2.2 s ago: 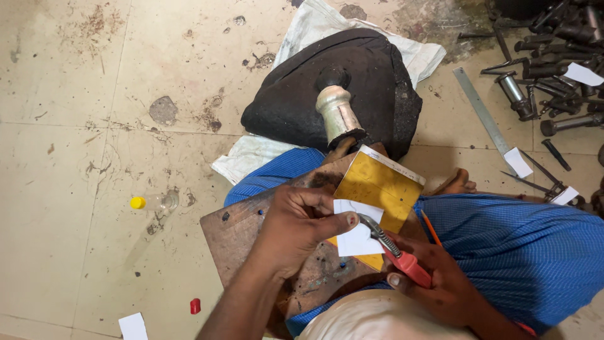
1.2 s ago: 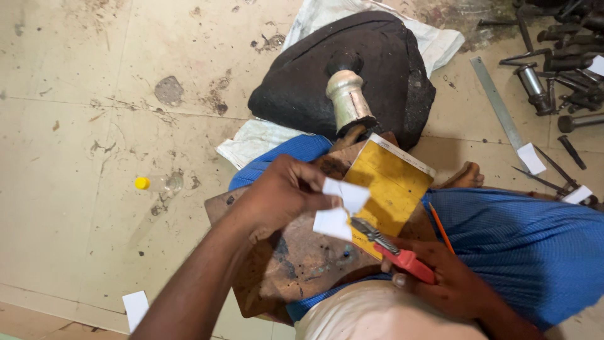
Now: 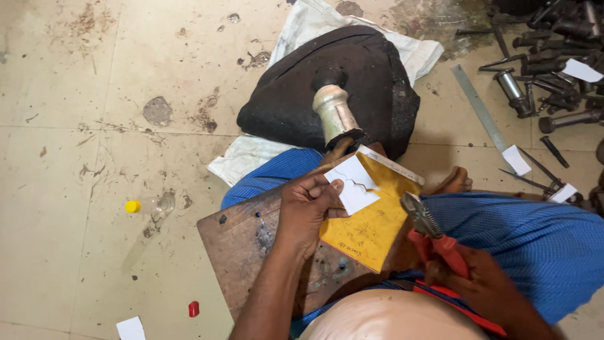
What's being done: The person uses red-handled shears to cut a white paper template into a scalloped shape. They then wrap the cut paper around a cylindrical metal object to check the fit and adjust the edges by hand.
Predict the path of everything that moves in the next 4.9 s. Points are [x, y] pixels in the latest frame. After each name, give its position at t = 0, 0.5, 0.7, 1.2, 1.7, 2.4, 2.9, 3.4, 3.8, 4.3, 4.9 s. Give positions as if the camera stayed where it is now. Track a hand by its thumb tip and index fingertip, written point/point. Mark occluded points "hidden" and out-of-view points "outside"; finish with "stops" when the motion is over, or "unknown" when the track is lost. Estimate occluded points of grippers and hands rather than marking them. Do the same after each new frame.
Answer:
red-handled shears: [432, 238] [413, 240] [414, 244] [414, 243] [413, 240] [414, 240] stops
white paper template: [352, 185] [366, 189] [368, 186] [380, 196] [388, 200] [388, 202] [392, 204] [393, 204] [393, 204] [394, 205] [397, 209]
left hand: [341, 183]/[343, 183] [356, 183]/[355, 173] [355, 180]/[355, 176] [368, 188]/[366, 187] [376, 194]/[374, 192] [374, 196]/[371, 195] [375, 197]/[371, 196] [375, 198]/[373, 201] [373, 198]/[369, 196] [372, 198]/[370, 200] [380, 202]/[376, 204]
right hand: [430, 268]/[418, 249] [415, 285]/[404, 254] [415, 285]/[403, 251] [407, 274]/[401, 252] [407, 271]/[402, 257] [407, 272]/[400, 256] [405, 273]/[400, 257] stops

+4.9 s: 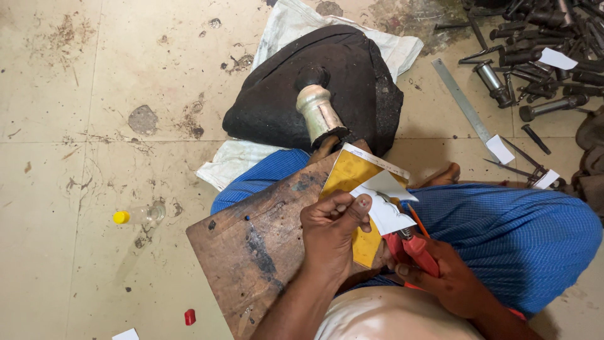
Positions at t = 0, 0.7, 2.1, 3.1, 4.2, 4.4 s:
red-handled shears: [407, 240] [405, 238] [399, 237] [364, 208] [342, 215] [341, 210]
white paper template: [384, 207] [387, 199] [374, 213] [333, 191] [307, 197] [307, 193]
left hand: [367, 201]/[363, 203] [368, 198]/[369, 201] [360, 199]/[359, 198] [318, 178]/[317, 178] [295, 183]/[292, 178] [294, 180]/[293, 177]
right hand: [399, 269]/[392, 257] [392, 262]/[391, 254] [392, 265]/[387, 234] [360, 233]/[353, 202] [340, 233]/[342, 211] [335, 237]/[335, 178]

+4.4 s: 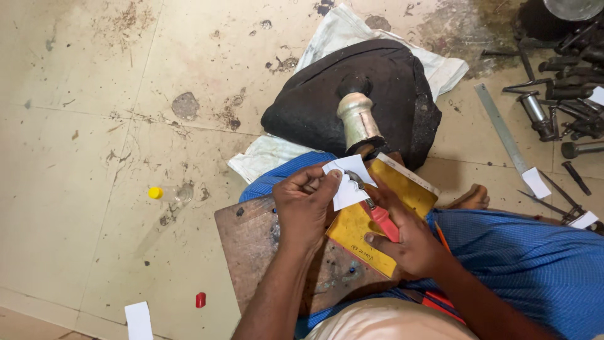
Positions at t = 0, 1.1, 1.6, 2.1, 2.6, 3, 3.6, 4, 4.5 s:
red-handled shears: [376, 211] [363, 206] [358, 203] stops
white paper template: [347, 187] [336, 190] [331, 193] [332, 191] [335, 190] [333, 188] [331, 189] [332, 189] [336, 192]
left hand: [337, 173]/[336, 171] [327, 178]/[323, 175] [323, 180]/[319, 177] [325, 179]/[321, 176] [324, 177]/[321, 174] [319, 171]/[319, 169] [318, 171]/[319, 165] [319, 172]/[319, 167] [321, 175]/[321, 168]
right hand: [367, 235]/[374, 180] [356, 222]/[348, 190] [359, 221]/[352, 194] [361, 219]/[354, 189] [361, 216]/[356, 188] [356, 215]/[355, 179] [353, 214]/[352, 174] stops

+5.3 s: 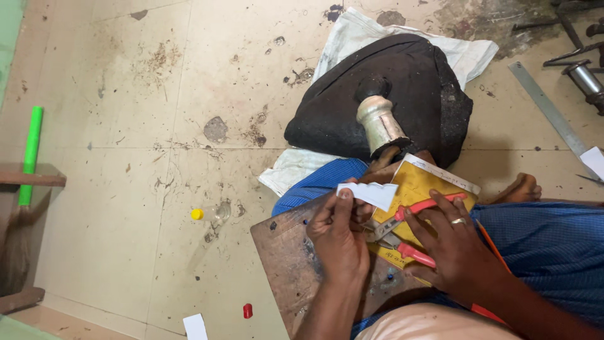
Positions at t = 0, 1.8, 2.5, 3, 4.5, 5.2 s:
white paper template: [370, 195] [445, 207] [441, 231] [429, 216] [405, 215] [358, 217]
left hand: [346, 193]/[351, 185] [348, 232]/[342, 204] [426, 255]/[429, 237] [284, 222]/[264, 204] [231, 213]/[224, 207] [351, 212]/[343, 201]
right hand: [406, 262]/[405, 212] [444, 220]/[448, 229] [465, 219]/[460, 222] [450, 207]/[453, 183] [420, 208]/[427, 174] [433, 280]/[398, 209]

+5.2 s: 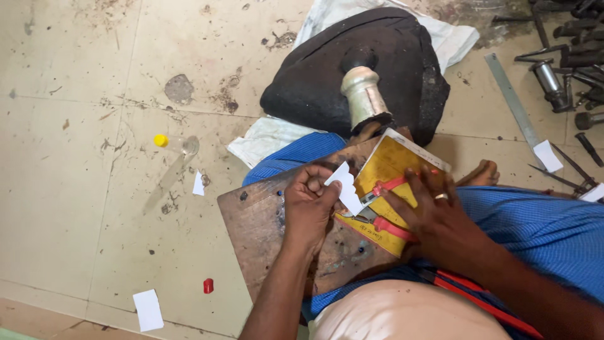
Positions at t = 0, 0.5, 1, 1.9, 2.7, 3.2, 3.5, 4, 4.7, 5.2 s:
red-handled shears: [381, 207] [430, 196] [424, 220] [426, 219] [423, 220] [424, 222] [424, 222] [461, 225] outside [592, 262]
white paper template: [345, 187] [341, 178] [390, 178] [395, 177] [392, 178] [392, 180] [392, 181] [366, 183] [389, 190] [406, 185]
left hand: [340, 181]/[332, 170] [343, 174]/[340, 169] [386, 170]/[384, 160] [396, 173]/[389, 159] [391, 174]/[386, 160] [391, 176]/[385, 162] [389, 178]/[384, 164] [369, 184]/[365, 164] [378, 184]/[376, 158] [385, 177]/[391, 167]
right hand: [404, 254]/[383, 184] [424, 225]/[426, 180] [409, 251]/[407, 224] [409, 251]/[408, 233] [408, 252]/[404, 230] [410, 253]/[405, 224] [413, 254]/[409, 215] [449, 257]/[452, 227] [576, 293]/[585, 268] [425, 206]/[421, 197]

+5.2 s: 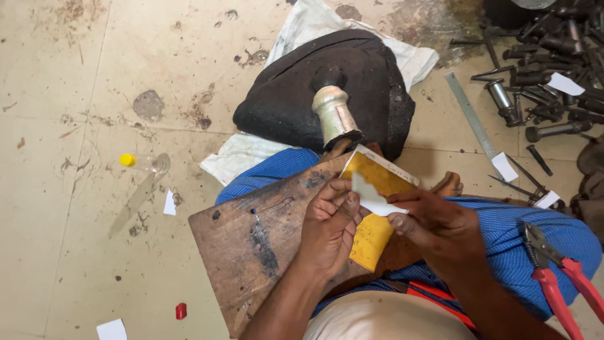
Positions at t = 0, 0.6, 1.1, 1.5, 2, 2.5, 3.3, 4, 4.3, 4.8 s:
white paper template: [375, 199] [374, 205] [391, 202] [384, 197] [393, 191] [373, 197] [326, 127] [325, 144] stops
left hand: [354, 193]/[360, 182] [367, 207]/[366, 187] [380, 224]/[366, 185] [366, 206]/[359, 180] [344, 198]/[328, 169] [345, 206]/[346, 190] [302, 137]/[303, 131] [305, 153]/[306, 150] [309, 156]/[307, 153] [309, 158]/[307, 157]
right hand: [394, 220]/[390, 211] [383, 228]/[392, 219] [404, 211]/[401, 202] [419, 194]/[422, 191] [428, 186]/[432, 183] [356, 252]/[356, 227] [356, 120]/[356, 115] [350, 143]/[346, 139] [348, 145]/[345, 140] [350, 145]/[348, 146]

